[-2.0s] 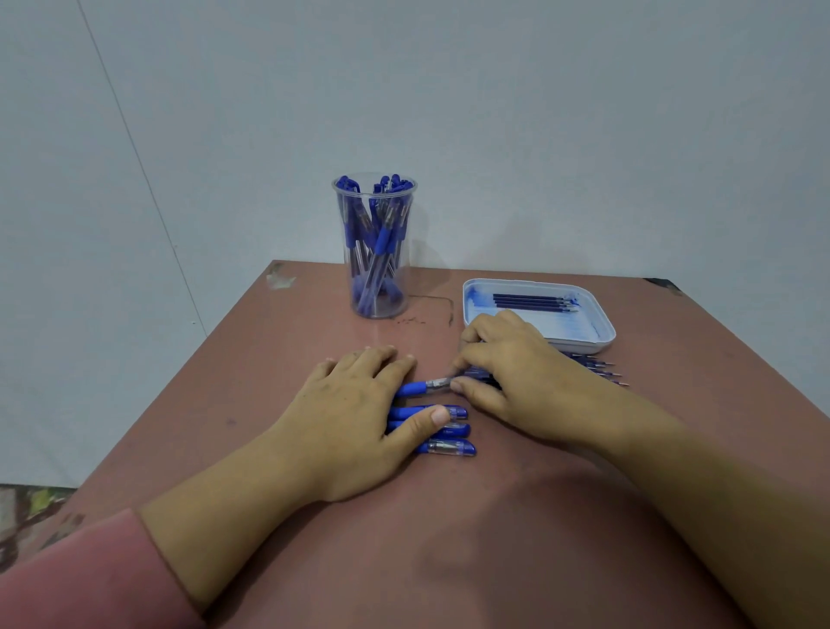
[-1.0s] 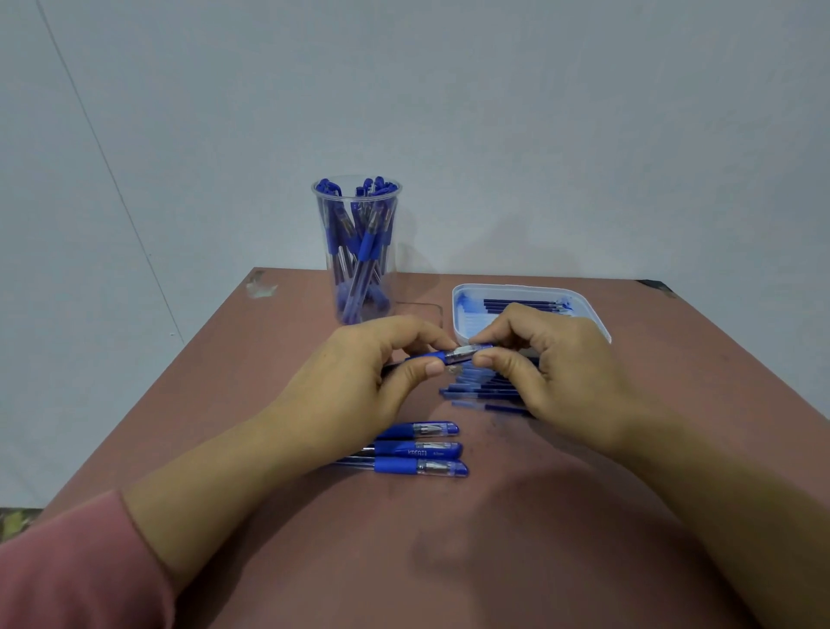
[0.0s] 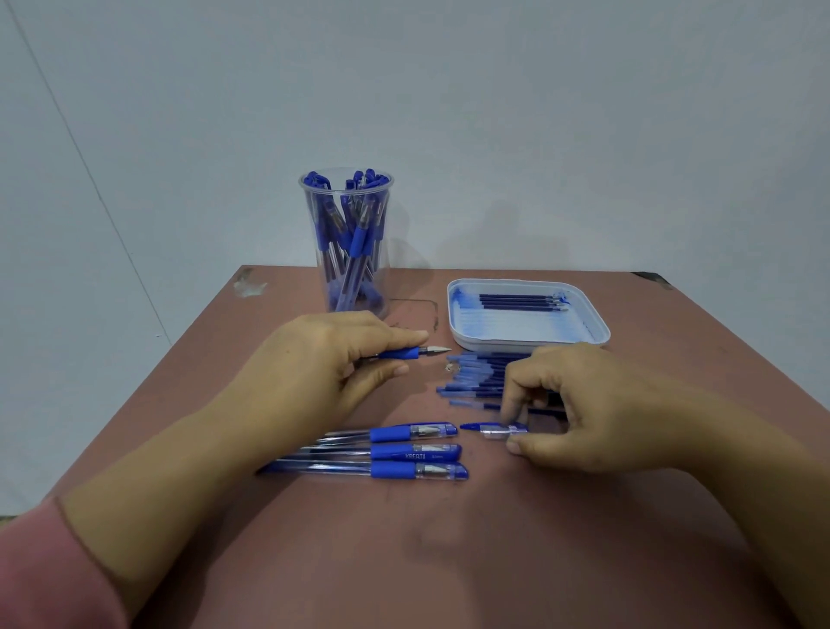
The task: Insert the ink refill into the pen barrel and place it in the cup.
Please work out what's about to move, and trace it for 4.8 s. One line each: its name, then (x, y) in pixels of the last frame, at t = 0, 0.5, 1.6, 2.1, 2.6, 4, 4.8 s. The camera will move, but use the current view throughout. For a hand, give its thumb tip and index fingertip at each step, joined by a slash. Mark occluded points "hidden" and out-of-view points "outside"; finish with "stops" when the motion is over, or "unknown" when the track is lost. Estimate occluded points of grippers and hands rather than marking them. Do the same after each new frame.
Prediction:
blue gel pen with clear barrel: (384, 354) (391, 369) (384, 362) (382, 362) (376, 357) (382, 367) (363, 346)
silver cone pen tip: (437, 350) (448, 362) (443, 359) (451, 358) (465, 351) (459, 415) (459, 415)
blue ink refill: hidden hidden hidden hidden (441, 351) (462, 364) (526, 348)
left hand: (409, 362)/(427, 331) (435, 378)/(448, 342) (430, 373)/(443, 338) (427, 371)/(440, 336) (419, 367)/(429, 335) (426, 379)/(438, 347) (405, 357)/(413, 326)
right hand: (506, 442)/(508, 430) (451, 365)/(444, 356) (445, 353)/(443, 348) (441, 371)/(443, 350) (462, 359)/(462, 350) (461, 375)/(450, 355) (527, 355)/(511, 349)

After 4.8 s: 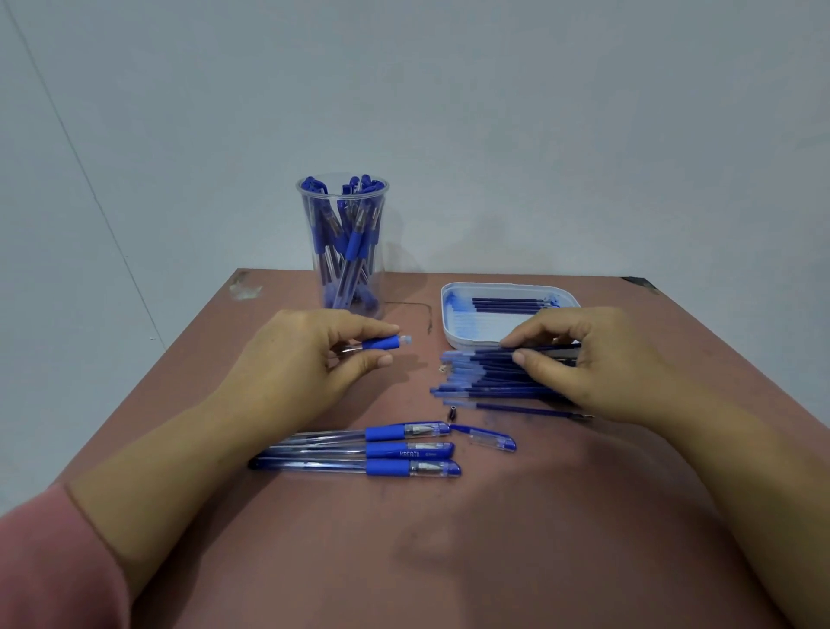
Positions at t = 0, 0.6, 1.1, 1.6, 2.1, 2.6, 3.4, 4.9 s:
blue gel pen with clear barrel: (358, 346) (368, 356) (366, 356) (368, 358) (365, 357) (367, 355) (382, 374) (364, 354)
silver cone pen tip: (453, 414) (453, 414) (453, 414) (453, 414) (453, 414) (453, 414) (453, 414) (458, 354)
blue ink refill: hidden hidden hidden hidden (480, 302) (511, 358) (451, 373) (423, 351)
left hand: (399, 357)/(407, 328) (406, 369)/(417, 337) (404, 369)/(414, 340) (405, 370)/(419, 340) (402, 372)/(414, 341) (408, 365)/(414, 337) (422, 384)/(436, 356) (403, 365)/(413, 335)
right hand: (517, 356)/(502, 350) (509, 358)/(497, 347) (503, 315)/(486, 302) (501, 314)/(500, 312) (481, 310)/(472, 304) (505, 373)/(494, 364) (460, 377)/(438, 364) (460, 357)/(454, 350)

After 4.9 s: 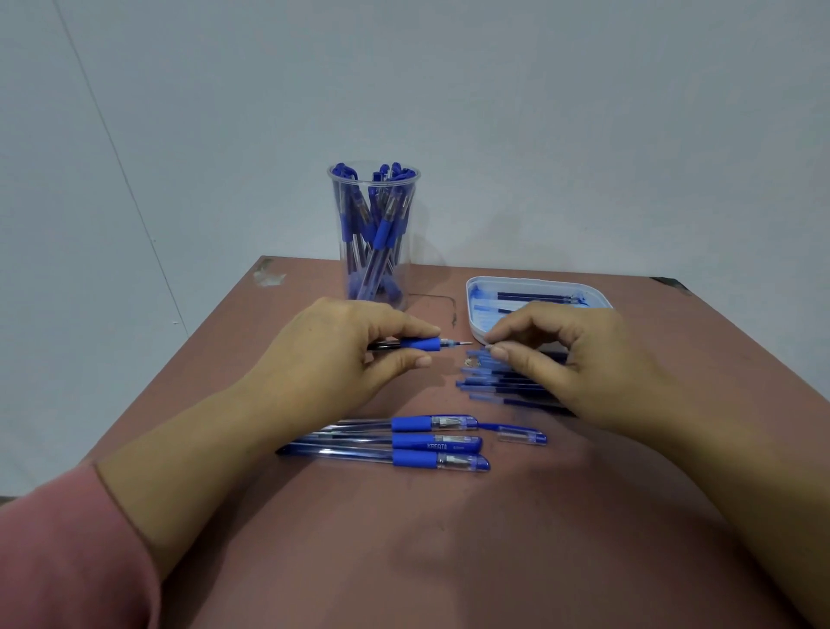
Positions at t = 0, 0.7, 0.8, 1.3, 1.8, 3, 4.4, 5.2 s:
blue gel pen with clear barrel: (393, 344) (412, 356) (412, 354) (412, 356) (424, 361) (411, 351) (507, 239) (385, 191)
clear pen cap with blue clip: (516, 433) (516, 433) (516, 433) (516, 433) (516, 433) (518, 352) (585, 229) (400, 150)
silver cone pen tip: (490, 346) (472, 356) (479, 354) (473, 356) (490, 361) (473, 350) hidden hidden
left hand: (433, 356)/(443, 326) (456, 370)/(465, 339) (456, 368)/(465, 337) (459, 370)/(468, 339) (467, 370)/(477, 339) (445, 363)/(462, 332) (461, 447)/(419, 353) (455, 442)/(423, 350)
right hand: (491, 350)/(487, 342) (472, 356)/(461, 344) (473, 366)/(469, 340) (481, 354)/(472, 350) (482, 366)/(475, 351) (506, 364)/(502, 356) (561, 227)/(559, 214) (411, 138)/(402, 131)

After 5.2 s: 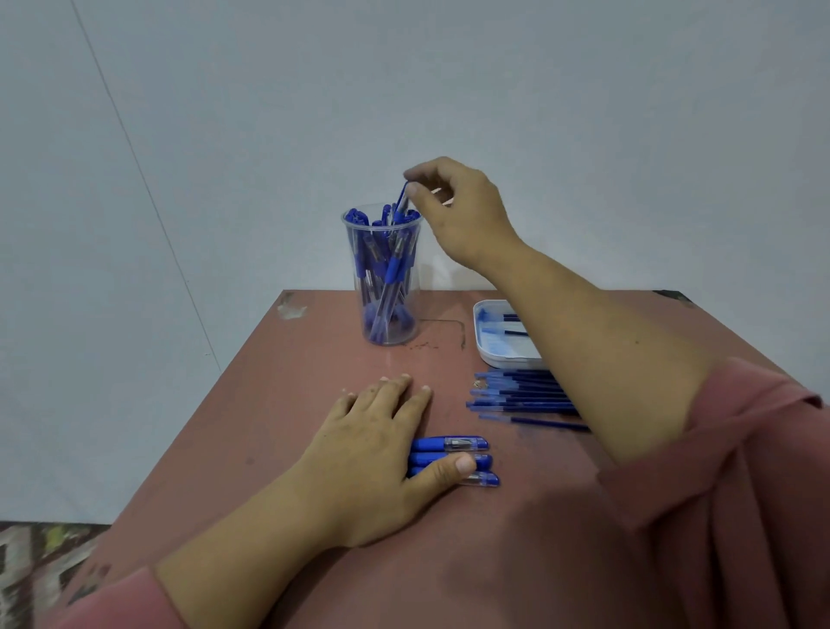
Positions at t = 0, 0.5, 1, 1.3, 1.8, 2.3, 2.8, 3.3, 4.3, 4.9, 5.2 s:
blue gel pen with clear barrel: (419, 444) (419, 444) (419, 444) (420, 442) (468, 370) (448, 379) (426, 383) (427, 377) (440, 381) stops
clear pen cap with blue clip: (467, 444) (467, 444) (467, 444) (464, 428) (511, 363) (505, 370) (512, 369) (522, 432) (521, 466) stops
silver cone pen tip: hidden hidden hidden hidden hidden hidden (478, 370) (482, 368) (493, 378) stops
left hand: (464, 459)/(434, 374) (464, 459)/(434, 377) (463, 460)/(435, 376) (465, 462)/(436, 378) (487, 405)/(480, 343) (478, 378)/(489, 360) (457, 375)/(486, 358) (453, 383)/(477, 350) (469, 384)/(473, 358) (461, 375)/(473, 356) (465, 376)/(476, 357)
right hand: (414, 185)/(406, 178) (452, 293)/(439, 280) (475, 440)/(461, 426) (472, 428)/(461, 414) (523, 365)/(524, 371) (504, 370)/(503, 371) (520, 364)/(516, 366) (526, 441)/(523, 430) (489, 387)/(494, 375) (488, 378)/(488, 371) (483, 377)/(482, 371)

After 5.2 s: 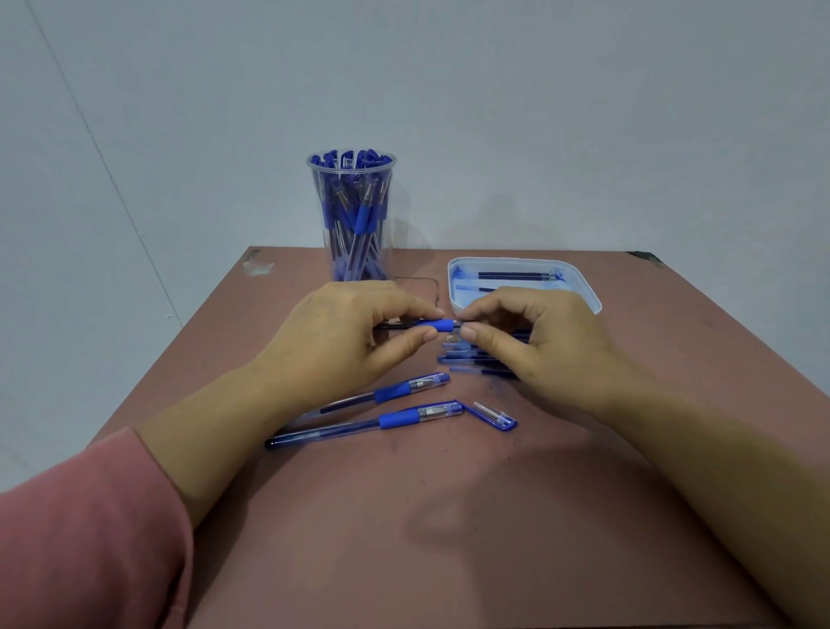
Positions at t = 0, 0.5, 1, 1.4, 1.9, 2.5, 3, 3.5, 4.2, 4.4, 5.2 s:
blue gel pen with clear barrel: (402, 326) (402, 318) (385, 308) (386, 313) (392, 316) (396, 325) (385, 312) (388, 315) (384, 313) stops
silver cone pen tip: (460, 326) (461, 317) (489, 325) (467, 384) stops
blue ink refill: hidden hidden (447, 307) (447, 312) (459, 315) (465, 325) (525, 314) hidden hidden hidden hidden
blue ink refill: (484, 289) (484, 289) (484, 289) (484, 289) (484, 289) (484, 289) (484, 289) (484, 289) (518, 269) (526, 265) (500, 306)
left hand: (436, 326)/(448, 308) (431, 318)/(444, 302) (413, 309)/(422, 296) (414, 314)/(423, 301) (421, 318)/(433, 301) (425, 327)/(437, 312) (414, 314)/(422, 300) (413, 318)/(423, 303) (413, 314)/(423, 302) (412, 315)/(422, 301) (411, 306)/(419, 293)
right hand: (454, 327)/(453, 320) (461, 326)/(460, 313) (484, 325)/(482, 326) (456, 366)/(438, 352) (485, 324)/(482, 319) (471, 331)/(451, 319) (518, 324)/(505, 313) (500, 301)/(487, 291) (510, 274)/(506, 274) (519, 277)/(499, 265) (514, 321)/(491, 308)

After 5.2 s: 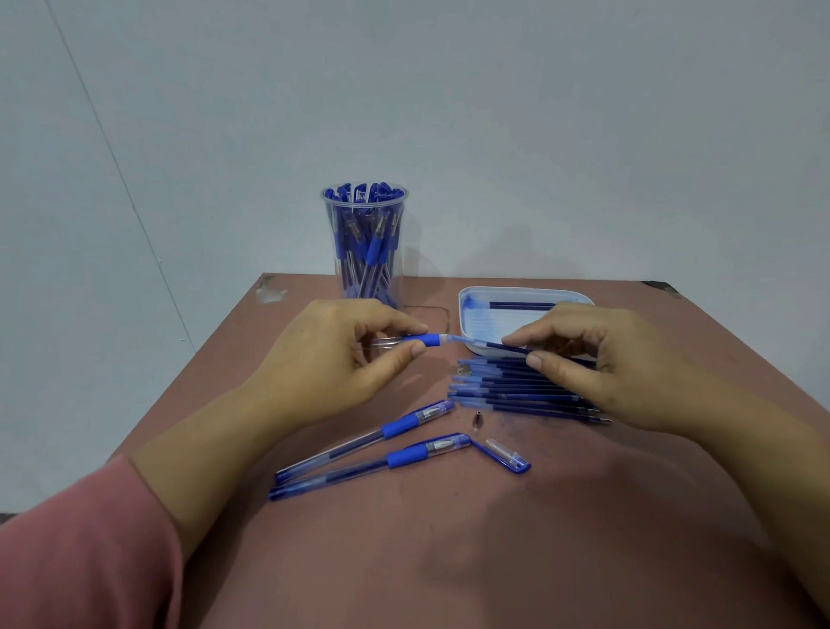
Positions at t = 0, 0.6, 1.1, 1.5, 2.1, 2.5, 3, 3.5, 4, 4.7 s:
blue gel pen with clear barrel: (396, 341) (402, 354) (407, 356) (410, 359) (395, 345) (401, 350) (410, 357) (409, 358) (412, 358) (394, 339)
silver cone pen tip: (477, 421) (477, 421) (477, 421) (477, 421) (476, 409) (486, 348) (476, 359) (471, 359) (478, 360) (456, 337)
blue ink refill: (514, 349) (509, 364) (472, 368) (448, 372) (435, 356) (443, 362) hidden hidden hidden hidden
left hand: (422, 341)/(430, 327) (433, 355)/(441, 339) (437, 359)/(448, 344) (439, 360)/(449, 344) (422, 346)/(432, 331) (429, 350)/(440, 334) (440, 360)/(450, 344) (438, 361)/(449, 346) (442, 362)/(453, 344) (419, 341)/(429, 327)
right hand: (527, 356)/(504, 344) (508, 370)/(502, 345) (501, 369)/(498, 363) (482, 365)/(472, 359) (473, 410)/(461, 407) (487, 357)/(487, 346) (463, 370)/(463, 348) (472, 363)/(467, 355) (467, 371)/(460, 351) (485, 459)/(500, 443)

